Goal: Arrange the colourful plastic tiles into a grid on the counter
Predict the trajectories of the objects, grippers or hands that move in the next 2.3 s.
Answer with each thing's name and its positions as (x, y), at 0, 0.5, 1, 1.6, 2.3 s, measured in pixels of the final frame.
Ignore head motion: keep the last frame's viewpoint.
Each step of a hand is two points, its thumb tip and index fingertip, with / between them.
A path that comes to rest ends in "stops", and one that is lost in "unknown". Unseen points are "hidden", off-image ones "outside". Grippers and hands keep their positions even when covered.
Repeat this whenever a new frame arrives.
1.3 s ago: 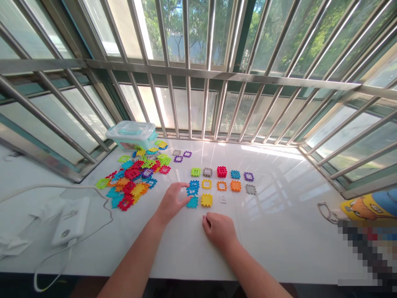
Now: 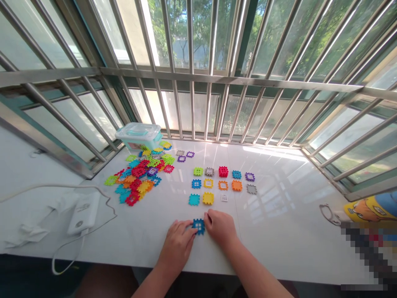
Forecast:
blue square plastic tile: (198, 226) (202, 228) (204, 228) (221, 211) (238, 172)
left hand: (190, 236)/(198, 232) (177, 195)/(175, 201) (178, 183)/(177, 188) stops
right hand: (207, 214)/(211, 222) (209, 213)/(212, 220) (205, 230)/(209, 222) (220, 217)/(224, 208) (234, 175)/(239, 168)

